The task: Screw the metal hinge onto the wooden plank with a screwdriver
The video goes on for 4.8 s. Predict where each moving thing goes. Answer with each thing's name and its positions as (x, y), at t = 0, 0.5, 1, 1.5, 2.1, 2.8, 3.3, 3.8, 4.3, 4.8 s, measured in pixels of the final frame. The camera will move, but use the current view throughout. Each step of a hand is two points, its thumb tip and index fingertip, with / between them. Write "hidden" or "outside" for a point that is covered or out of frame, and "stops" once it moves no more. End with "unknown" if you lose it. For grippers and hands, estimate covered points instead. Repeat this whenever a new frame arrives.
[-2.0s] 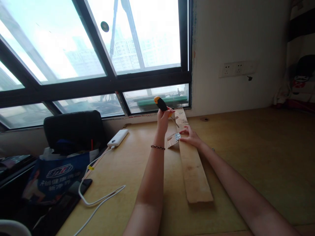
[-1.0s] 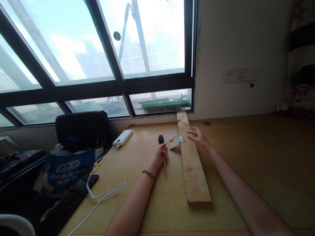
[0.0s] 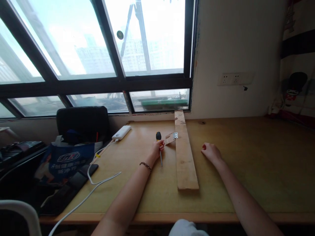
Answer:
small metal screw: hidden hidden hidden hidden (198, 146) (185, 136) (176, 134) stops
right hand: (203, 150)/(203, 149) (205, 150)/(203, 149) (203, 149)/(202, 149) (203, 147)/(202, 147) (200, 145)/(199, 143) (186, 135)/(187, 134) (175, 134)/(176, 132) (174, 135)/(174, 133) (174, 135)/(174, 134) (185, 129)/(185, 129)

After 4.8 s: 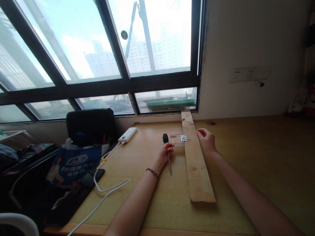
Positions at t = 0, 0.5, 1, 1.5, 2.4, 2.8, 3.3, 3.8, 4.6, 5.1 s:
black and orange screwdriver: (167, 150) (168, 150) (168, 150) (168, 150) (168, 150) (168, 150) (167, 150) (166, 151) (169, 119) (172, 120)
small metal screw: (220, 153) (219, 152) (216, 149) (193, 138) (186, 137) (184, 137) hidden hidden hidden hidden
left hand: (172, 144)/(170, 144) (172, 144)/(170, 144) (172, 144)/(170, 144) (172, 144)/(171, 144) (172, 144)/(171, 144) (172, 144)/(171, 144) (172, 144)/(171, 144) (171, 142)/(170, 144) (175, 114)/(172, 117) (178, 116)/(175, 119)
right hand: (195, 131)/(195, 131) (222, 152)/(221, 153) (218, 148)/(216, 148) (195, 136)/(195, 134) (187, 137)/(186, 136) (187, 138)/(185, 137) (182, 145)/(182, 129) (180, 144)/(181, 133) stops

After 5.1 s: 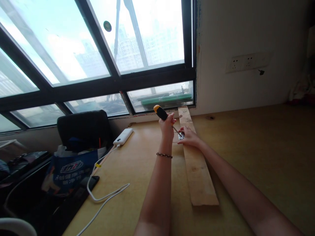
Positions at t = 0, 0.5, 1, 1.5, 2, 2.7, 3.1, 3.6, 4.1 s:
left hand: (173, 114)/(170, 117) (172, 113)/(168, 117) (172, 114)/(169, 117) (174, 113)/(171, 117) (180, 113)/(175, 117) (174, 110)/(170, 115) (176, 111)/(173, 115) (177, 111)/(174, 116) (181, 113)/(174, 117)

